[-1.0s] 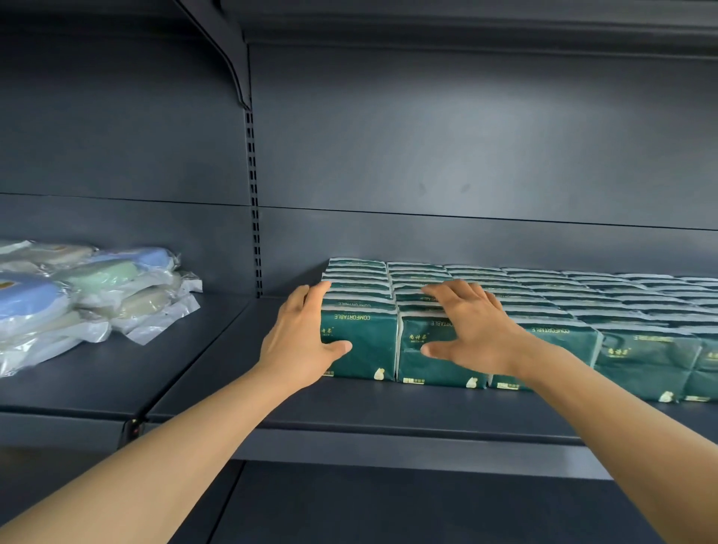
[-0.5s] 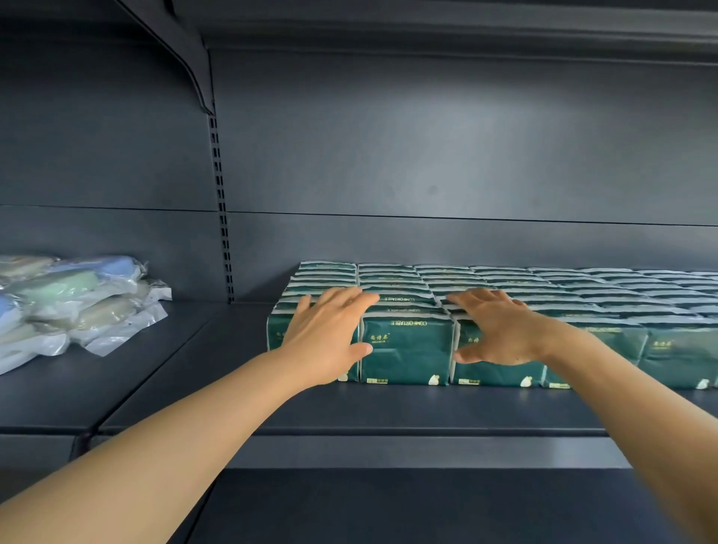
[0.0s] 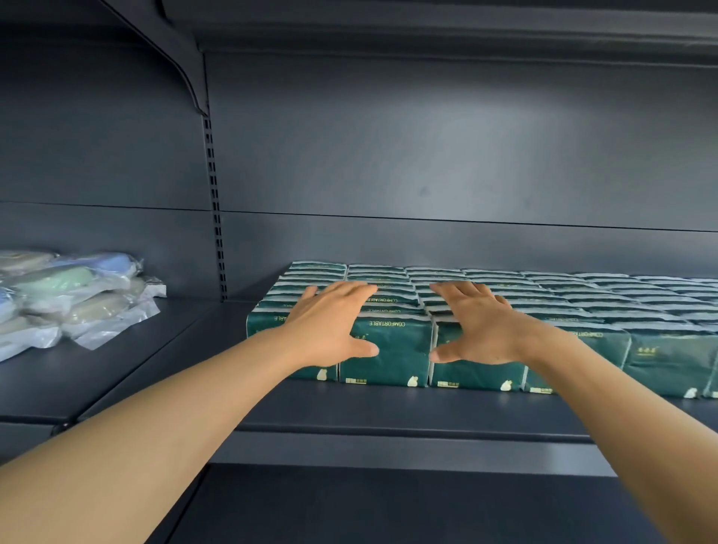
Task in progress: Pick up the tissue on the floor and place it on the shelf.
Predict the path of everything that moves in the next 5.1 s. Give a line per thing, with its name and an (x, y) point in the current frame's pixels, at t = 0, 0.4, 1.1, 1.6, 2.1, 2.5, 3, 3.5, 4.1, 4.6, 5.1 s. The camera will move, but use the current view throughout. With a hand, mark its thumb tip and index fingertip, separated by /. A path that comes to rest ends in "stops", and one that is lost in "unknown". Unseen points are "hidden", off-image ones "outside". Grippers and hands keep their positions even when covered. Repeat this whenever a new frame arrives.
left hand: (380, 343)/(377, 277) (401, 362)/(392, 294) (382, 408)/(378, 342) outside/(520, 487) outside unknown
right hand: (426, 353)/(429, 278) (461, 362)/(457, 294) (528, 402)/(531, 338) outside unknown

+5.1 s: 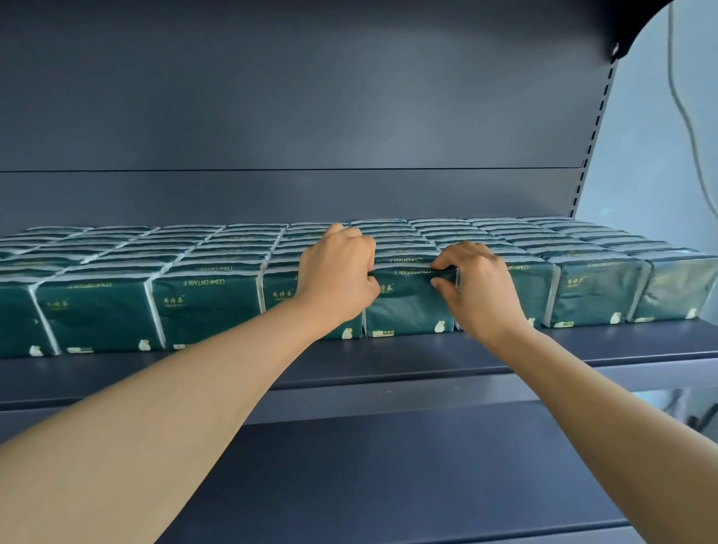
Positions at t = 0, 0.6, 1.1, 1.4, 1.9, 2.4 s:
left hand: (364, 273)/(368, 269) (358, 269)/(365, 272) (388, 313)/(374, 250) (365, 324)/(350, 241) (350, 322)/(339, 245) (383, 308)/(387, 243)
right hand: (438, 278)/(435, 266) (450, 274)/(439, 261) (436, 290)/(440, 255) (430, 294)/(439, 237) (422, 299)/(431, 243) (479, 290)/(485, 244)

